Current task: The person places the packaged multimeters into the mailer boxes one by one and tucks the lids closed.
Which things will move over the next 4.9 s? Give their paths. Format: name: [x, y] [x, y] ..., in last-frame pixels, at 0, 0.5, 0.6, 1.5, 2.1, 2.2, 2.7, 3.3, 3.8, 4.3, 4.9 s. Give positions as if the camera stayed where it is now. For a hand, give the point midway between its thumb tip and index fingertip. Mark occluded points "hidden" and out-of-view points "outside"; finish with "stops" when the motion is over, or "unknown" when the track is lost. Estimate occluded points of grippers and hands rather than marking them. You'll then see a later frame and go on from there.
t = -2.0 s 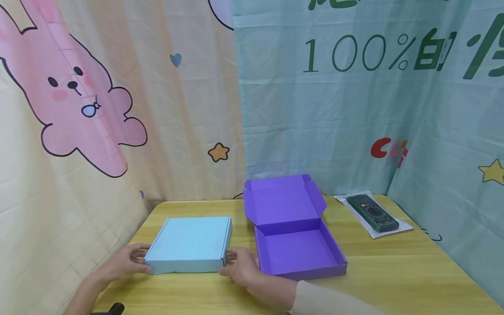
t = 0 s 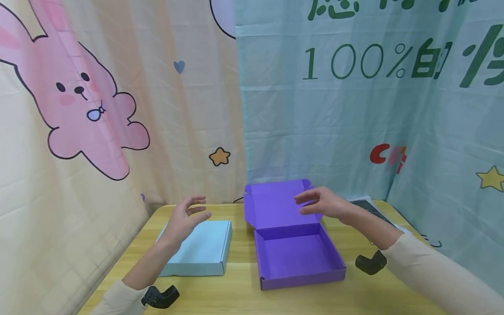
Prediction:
multimeter in plastic pouch: [370, 211] [370, 211] [370, 211] [370, 211] [364, 217] [363, 217] [361, 216] [364, 208] [361, 200] [355, 197] [343, 199]
left hand: [206, 207] [233, 227] [237, 231] [257, 267] stops
right hand: [297, 206] [323, 195] [328, 194] [374, 207] [375, 225] [373, 225] [376, 224] [382, 215] [381, 207] [376, 204] [364, 206]

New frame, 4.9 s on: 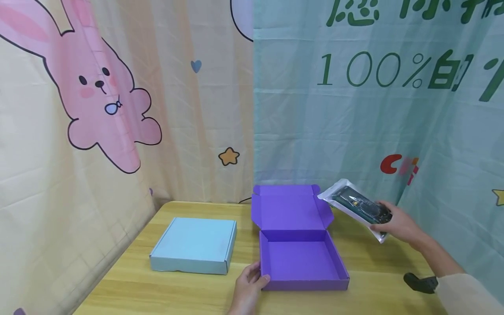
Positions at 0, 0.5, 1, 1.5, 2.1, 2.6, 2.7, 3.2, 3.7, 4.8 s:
multimeter in plastic pouch: [358, 207] [344, 213] [329, 221] [315, 230] [302, 245] [301, 252] [300, 254] [299, 258] [299, 260] [303, 260]
left hand: [262, 270] [262, 270] [262, 271] [263, 271] [263, 271] [263, 271] [263, 271] [263, 271] [262, 272] [250, 239]
right hand: [374, 215] [359, 220] [344, 226] [329, 234] [316, 247] [314, 254] [314, 255] [312, 260] [310, 258] [321, 232]

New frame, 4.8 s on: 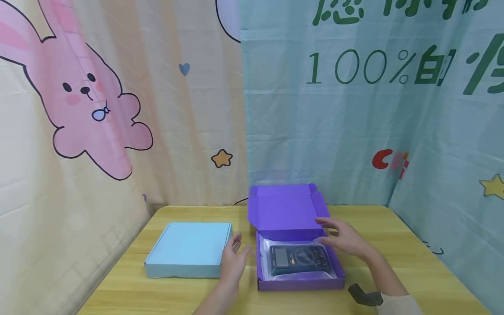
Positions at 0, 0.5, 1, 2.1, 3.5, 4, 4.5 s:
left hand: [244, 240] [239, 207] [244, 203] [255, 206] [258, 214] [258, 217] [258, 222]
right hand: [315, 230] [328, 202] [332, 197] [322, 204] [325, 210] [326, 213] [327, 219]

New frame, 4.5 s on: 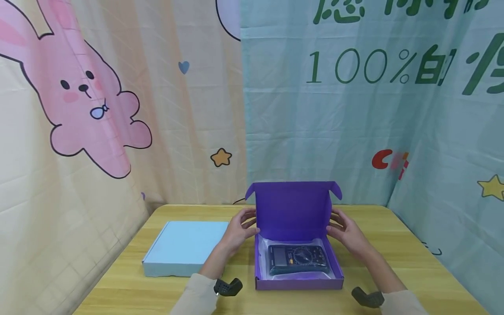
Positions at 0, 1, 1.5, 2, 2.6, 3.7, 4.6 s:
purple mailer box: [295, 236] [297, 240] [297, 242] [298, 243] [298, 246] [297, 254] [297, 257]
left hand: [257, 221] [256, 231] [251, 221] [246, 216] [253, 225] [255, 242] [256, 251]
right hand: [326, 218] [331, 228] [343, 219] [343, 217] [341, 228] [342, 248] [340, 252]

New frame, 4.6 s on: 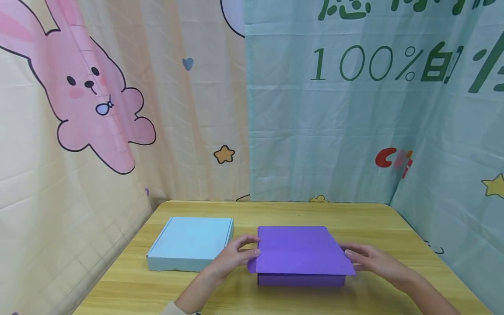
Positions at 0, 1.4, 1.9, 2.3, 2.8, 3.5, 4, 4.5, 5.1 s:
left hand: [259, 247] [261, 264] [261, 264] [258, 273] [257, 285] [258, 288] [257, 286] [258, 285] [258, 282]
right hand: [342, 249] [318, 256] [308, 269] [309, 272] [309, 272] [309, 272] [309, 271] [309, 270] [306, 266]

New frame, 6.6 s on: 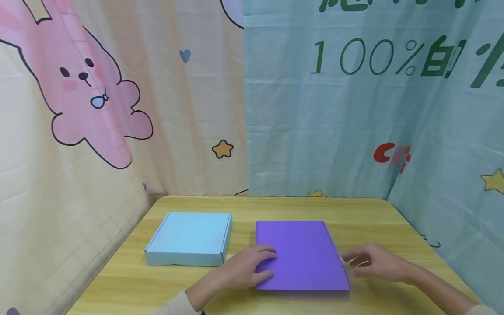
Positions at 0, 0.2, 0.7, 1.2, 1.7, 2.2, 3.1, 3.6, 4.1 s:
left hand: [275, 266] [275, 267] [275, 267] [275, 267] [275, 267] [272, 264] [257, 267] stops
right hand: [346, 267] [349, 273] [342, 277] [349, 281] [345, 281] [343, 279] [335, 272] stops

